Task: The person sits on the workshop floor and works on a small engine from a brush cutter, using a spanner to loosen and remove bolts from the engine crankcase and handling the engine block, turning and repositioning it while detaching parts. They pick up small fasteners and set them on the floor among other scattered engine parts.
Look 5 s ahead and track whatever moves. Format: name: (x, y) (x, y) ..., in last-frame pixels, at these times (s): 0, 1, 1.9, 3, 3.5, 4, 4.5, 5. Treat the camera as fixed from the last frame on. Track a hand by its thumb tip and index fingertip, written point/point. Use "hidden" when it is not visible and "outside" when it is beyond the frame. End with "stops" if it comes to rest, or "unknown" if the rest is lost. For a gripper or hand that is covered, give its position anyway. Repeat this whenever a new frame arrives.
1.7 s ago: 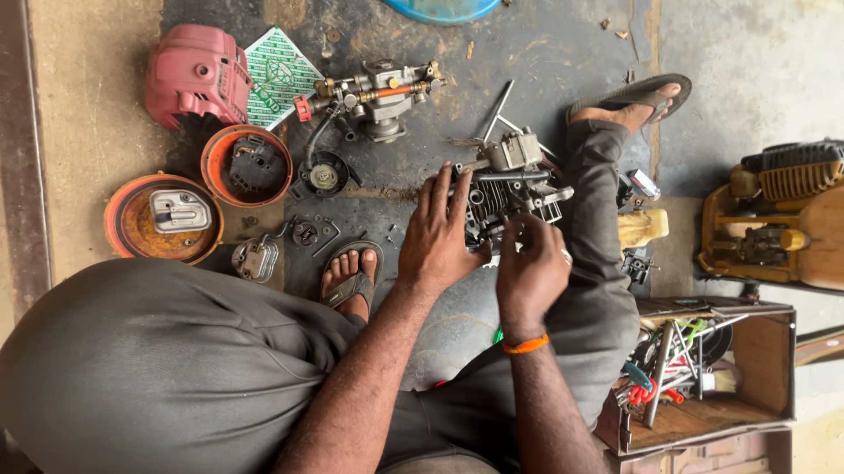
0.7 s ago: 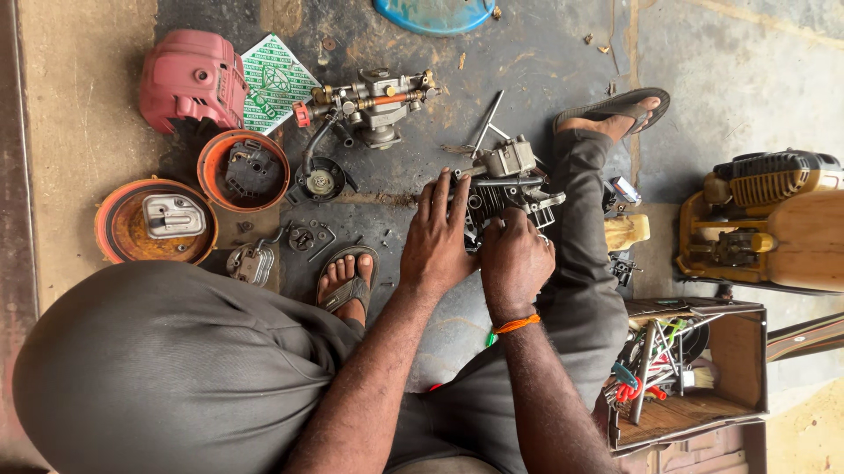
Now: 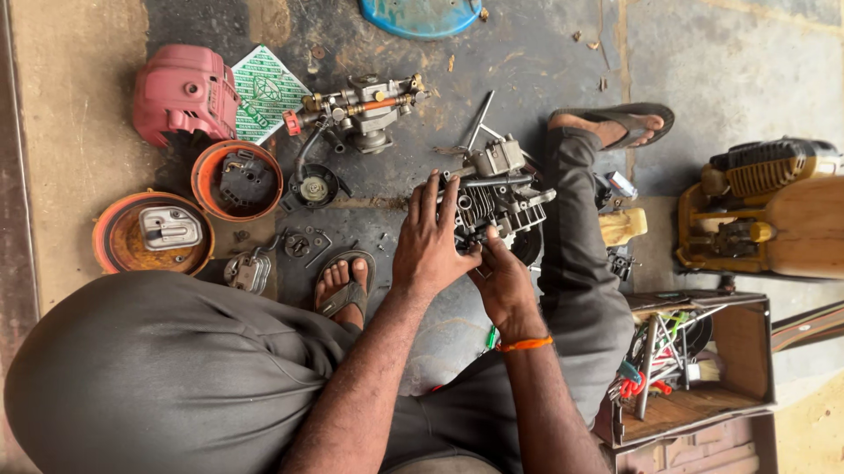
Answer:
right hand: (496, 234)/(481, 237) (500, 230)/(487, 239) (490, 222)/(531, 184) (493, 220)/(521, 189) (492, 220)/(505, 196) (488, 221)/(502, 216) (491, 219)/(502, 208) (522, 254)/(514, 253)

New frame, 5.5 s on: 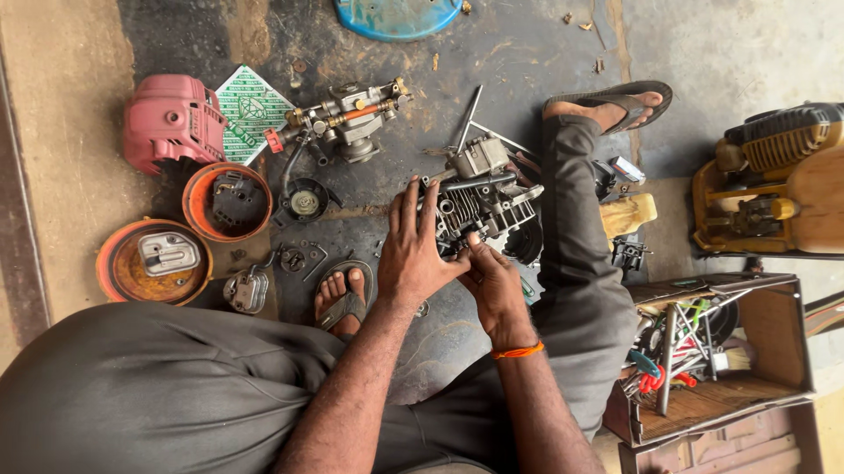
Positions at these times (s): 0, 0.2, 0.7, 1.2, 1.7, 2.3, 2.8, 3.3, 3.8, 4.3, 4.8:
right hand: (477, 237)/(466, 247) (482, 233)/(466, 249) (480, 226)/(463, 224) (480, 222)/(462, 227) (481, 218)/(458, 231) (483, 213)/(466, 218) (483, 210)/(466, 226) (485, 214)/(469, 225) (513, 248)/(498, 253) (492, 261)/(498, 267) (480, 245)/(470, 247)

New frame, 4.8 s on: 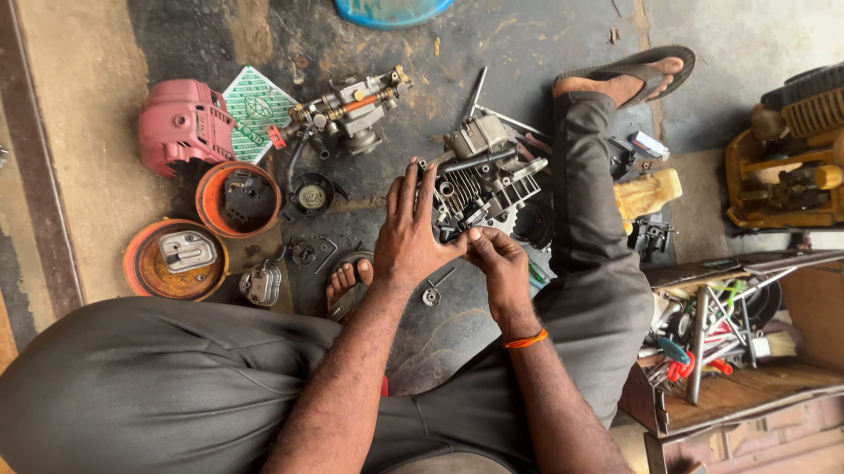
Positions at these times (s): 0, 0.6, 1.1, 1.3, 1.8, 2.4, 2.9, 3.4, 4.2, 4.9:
left hand: (468, 236)/(428, 165) (459, 230)/(429, 158) (456, 221)/(430, 159) (455, 220)/(429, 159) (456, 222)/(430, 160) (471, 249)/(420, 189) (477, 254)/(429, 186) (491, 237)/(432, 162) (490, 232)/(426, 163) (482, 216)/(423, 155)
right hand: (476, 233)/(467, 235) (473, 228)/(466, 232) (469, 230)/(465, 239) (474, 222)/(463, 240) (469, 227)/(465, 239) (499, 232)/(494, 245) (490, 227)/(477, 230) (496, 229)/(483, 228) (496, 219)/(483, 226) (495, 218)/(481, 224)

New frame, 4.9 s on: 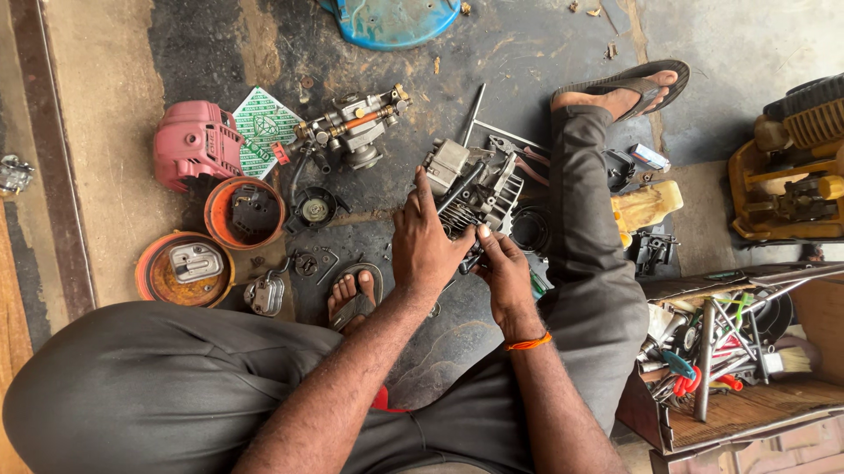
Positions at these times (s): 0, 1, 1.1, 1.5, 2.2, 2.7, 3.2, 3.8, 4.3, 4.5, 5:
small finned metal engine block: (472, 195) (473, 192) (474, 192) (474, 191) (475, 189) (468, 187) (467, 187) (471, 192) (490, 198) stops
left hand: (473, 227)/(414, 168) (470, 225)/(415, 170) (470, 224)/(415, 169) (473, 225)/(414, 169) (482, 237)/(415, 171) (488, 232)/(410, 173) (486, 232)/(409, 172) (480, 242)/(413, 174) (492, 249)/(430, 175) stops
right hand: (485, 228)/(473, 235) (494, 229)/(486, 236) (494, 228)/(487, 237) (493, 230)/(482, 232) (496, 229)/(484, 235) (498, 227)/(486, 232) (496, 224)/(483, 227) (494, 234)/(485, 236) (508, 244)/(496, 236) (502, 244)/(490, 240) (519, 254)/(512, 254)

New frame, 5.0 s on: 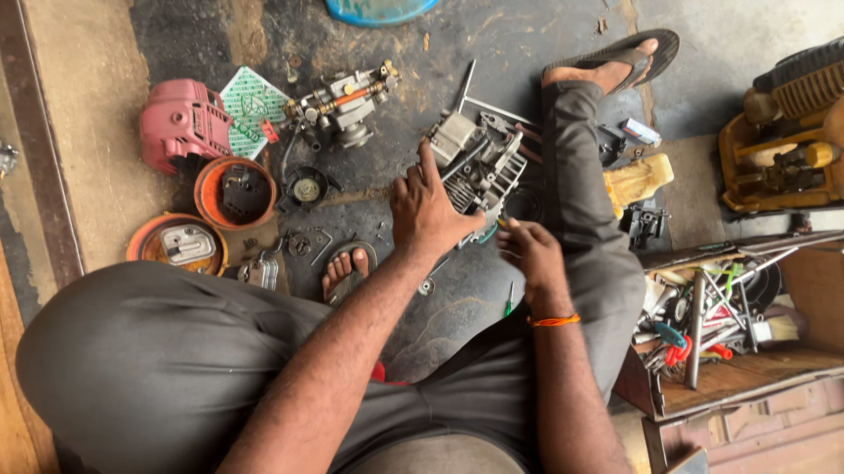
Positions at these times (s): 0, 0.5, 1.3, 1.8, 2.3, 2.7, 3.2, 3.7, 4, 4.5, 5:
short thin metal pin: (439, 267) hidden hidden (500, 243) (497, 238) (503, 248) (518, 235) (513, 245) (506, 243) (503, 241) (502, 258)
right hand: (512, 222)/(504, 223) (424, 254)/(418, 237) (482, 257)/(480, 241) (512, 243)/(504, 243) (512, 239)/(504, 240) (504, 250)/(506, 243) (508, 241)/(504, 233) (514, 242)/(503, 249) (514, 234)/(504, 237) (503, 241)/(496, 246) (500, 259)/(507, 246)

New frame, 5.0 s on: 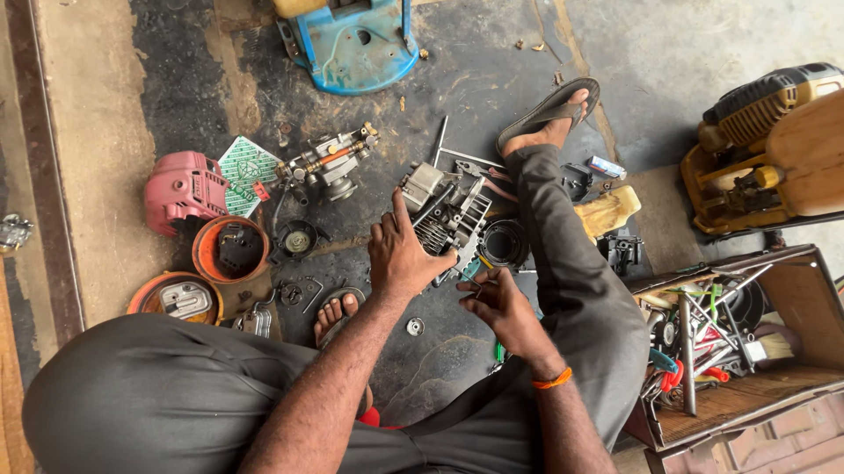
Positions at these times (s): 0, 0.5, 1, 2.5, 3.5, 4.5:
short thin metal pin: (471, 295) (473, 278) (474, 284) (477, 281) (477, 281) (482, 274)
right hand: (471, 296)/(478, 283) (484, 272)/(480, 273) (474, 283)/(471, 285) (478, 283)/(476, 282) (480, 281)/(482, 276) (487, 269)/(472, 287)

